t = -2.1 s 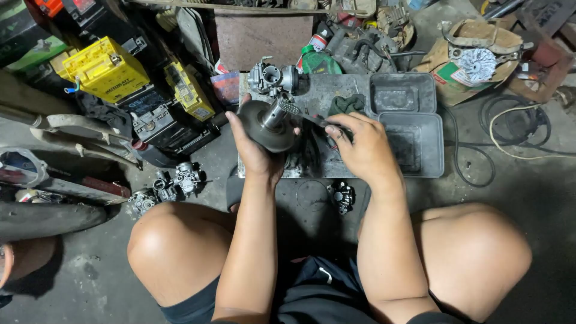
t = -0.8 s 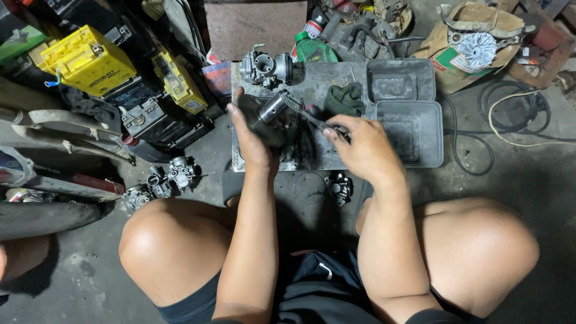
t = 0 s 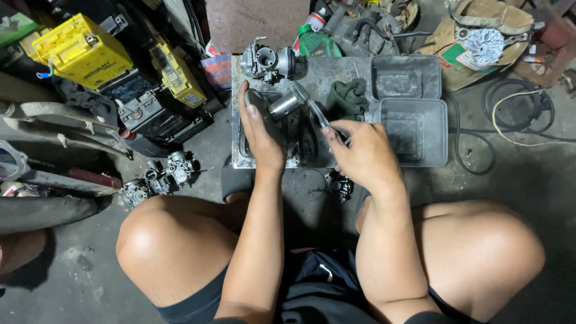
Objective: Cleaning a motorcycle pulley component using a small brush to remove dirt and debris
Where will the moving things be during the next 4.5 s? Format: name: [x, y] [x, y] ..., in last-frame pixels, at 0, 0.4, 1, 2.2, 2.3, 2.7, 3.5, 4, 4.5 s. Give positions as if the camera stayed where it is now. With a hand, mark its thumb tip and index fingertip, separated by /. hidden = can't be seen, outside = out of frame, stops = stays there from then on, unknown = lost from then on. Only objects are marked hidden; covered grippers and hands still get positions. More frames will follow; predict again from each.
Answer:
metal pulley sheave with shaft: [270, 112] [268, 114] [268, 115] [322, 140] [326, 143] [332, 146] [256, 114] [251, 116] [255, 124]
small toothbrush-style brush: [320, 115] [319, 121] [318, 126] [360, 89] [359, 93] [367, 88] [328, 135] [330, 132] [352, 101]
left hand: [247, 105]/[241, 79] [261, 116]/[240, 83] [272, 131]/[231, 92] [331, 162]/[311, 95] [339, 165]/[321, 93] [344, 168]/[328, 98] [252, 118]/[210, 87] [235, 121]/[204, 91] [214, 127]/[226, 81]
right hand: [334, 134]/[331, 129] [334, 143]/[333, 138] [332, 147]/[332, 142] [341, 117]/[343, 111] [341, 121]/[343, 114] [352, 115]/[351, 112] [333, 157]/[334, 159] [334, 162]/[335, 156] [350, 116]/[355, 115]

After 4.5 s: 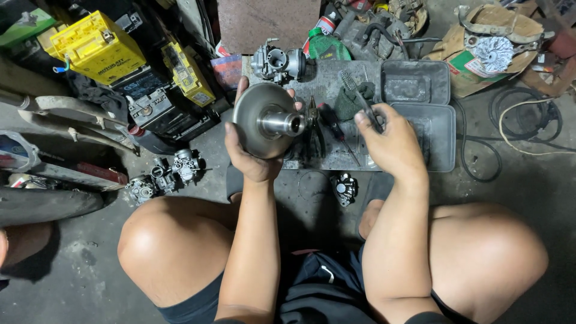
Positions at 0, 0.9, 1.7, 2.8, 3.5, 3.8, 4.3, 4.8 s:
metal pulley sheave with shaft: [267, 121] [288, 133] [258, 118] [259, 115] [239, 115] [237, 114] [232, 116] [241, 114]
small toothbrush-style brush: [363, 102] [327, 110] [325, 126] [330, 125] [298, 121] [297, 123] [297, 103] [309, 110]
left hand: [227, 122]/[240, 77] [266, 136]/[272, 82] [222, 119]/[234, 81] [236, 115]/[224, 85] [213, 114]/[211, 88] [211, 115]/[209, 87] [198, 120]/[209, 93] [205, 112]/[228, 87]
right hand: [360, 116]/[365, 116] [344, 125]/[339, 121] [346, 137]/[339, 129] [346, 130]/[337, 127] [309, 133]/[310, 124] [304, 125]/[307, 122] [309, 112]/[308, 112] [325, 115]/[323, 123]

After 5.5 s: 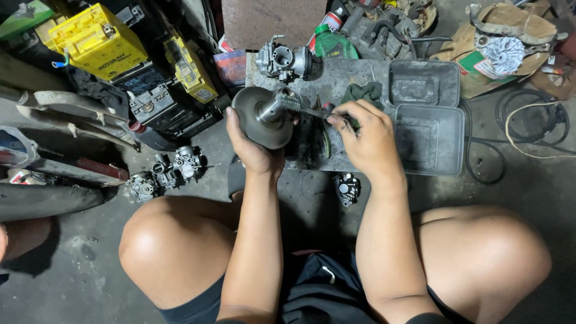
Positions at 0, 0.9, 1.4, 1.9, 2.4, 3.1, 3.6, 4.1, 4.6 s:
metal pulley sheave with shaft: [264, 117] [270, 117] [261, 120] [266, 118] [272, 122] [278, 122] [285, 121] [276, 120] [271, 119]
small toothbrush-style brush: [317, 112] [327, 114] [326, 120] [328, 114] [327, 123] [331, 121] [318, 132] [326, 128] [320, 125]
left hand: [226, 109]/[253, 94] [284, 142]/[246, 92] [221, 113]/[246, 95] [220, 108]/[255, 93] [226, 110]/[262, 89] [231, 108]/[277, 85] [241, 106]/[279, 92] [232, 112]/[265, 94] [225, 114]/[259, 85]
right hand: [331, 116]/[333, 119] [346, 130]/[339, 139] [347, 130]/[344, 129] [344, 124]/[340, 127] [346, 128]/[338, 135] [347, 131]/[343, 134] [333, 134]/[332, 133] [343, 134]/[343, 132] [336, 129]/[334, 132]

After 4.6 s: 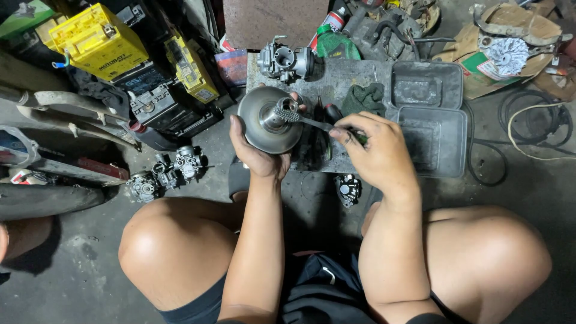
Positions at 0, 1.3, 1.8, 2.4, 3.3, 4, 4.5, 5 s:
metal pulley sheave with shaft: [271, 119] [257, 114] [251, 111] [242, 110] [241, 116] [239, 117] [244, 117] [260, 116]
small toothbrush-style brush: [320, 125] [327, 127] [325, 124] [326, 107] [305, 113] [297, 130] [296, 143] [286, 138]
left hand: [225, 114]/[259, 85] [247, 117]/[221, 75] [237, 110]/[212, 79] [223, 111]/[208, 87] [201, 118]/[213, 88] [195, 128]/[211, 89] [197, 127]/[220, 85] [204, 135]/[238, 80]
right hand: [336, 129]/[333, 132] [348, 136]/[342, 140] [343, 136]/[340, 134] [341, 122]/[344, 122] [313, 119]/[314, 115] [319, 136]/[313, 142] [316, 144]/[313, 147] [301, 143]/[300, 144]

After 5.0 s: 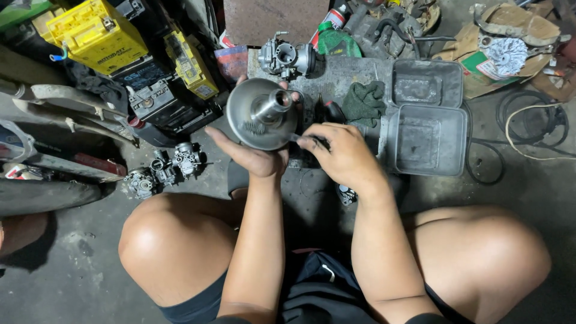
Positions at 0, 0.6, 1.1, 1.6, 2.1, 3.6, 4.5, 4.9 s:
metal pulley sheave with shaft: [262, 113] [260, 112] [253, 111] [257, 113] [256, 112] [283, 121] [288, 123] [293, 125]
small toothbrush-style brush: [288, 136] [287, 145] [307, 134] [317, 119] [320, 125] [327, 102] [322, 107] [321, 119]
left hand: [205, 132]/[240, 76] [199, 135]/[234, 78] [195, 131]/[228, 82] [196, 119]/[243, 75] [197, 117]/[249, 71] [221, 109]/[287, 78] [226, 114]/[283, 79] [227, 107]/[303, 81]
right hand: [303, 141]/[301, 142] [310, 146]/[305, 149] [328, 139]/[323, 143] [337, 126]/[332, 129] [338, 135]/[337, 129] [346, 119]/[347, 116] [346, 121]/[338, 127] [342, 122]/[337, 125]

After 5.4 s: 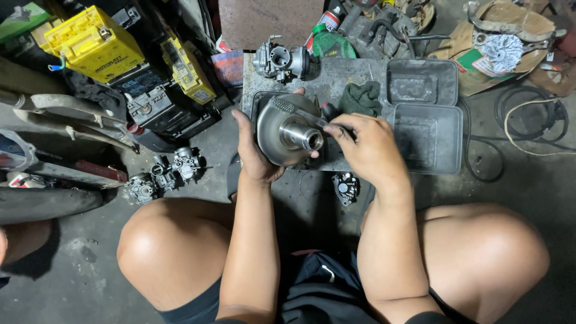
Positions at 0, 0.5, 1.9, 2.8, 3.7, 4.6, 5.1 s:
metal pulley sheave with shaft: [290, 130] [267, 122] [248, 115] [252, 116] [272, 117] [274, 118] [288, 127]
small toothbrush-style brush: [311, 117] [322, 117] [304, 145] [301, 144] [282, 126] [318, 112] [312, 122]
left hand: [227, 110]/[300, 88] [205, 119]/[264, 78] [194, 126]/[232, 82] [199, 127]/[231, 88] [211, 133]/[250, 84] [221, 123]/[255, 83] [228, 121]/[291, 87]
right hand: [331, 126]/[327, 131] [342, 132]/[338, 145] [328, 148]/[321, 150] [324, 145]/[319, 145] [304, 136]/[301, 141] [324, 120]/[319, 128] [336, 130]/[329, 138]

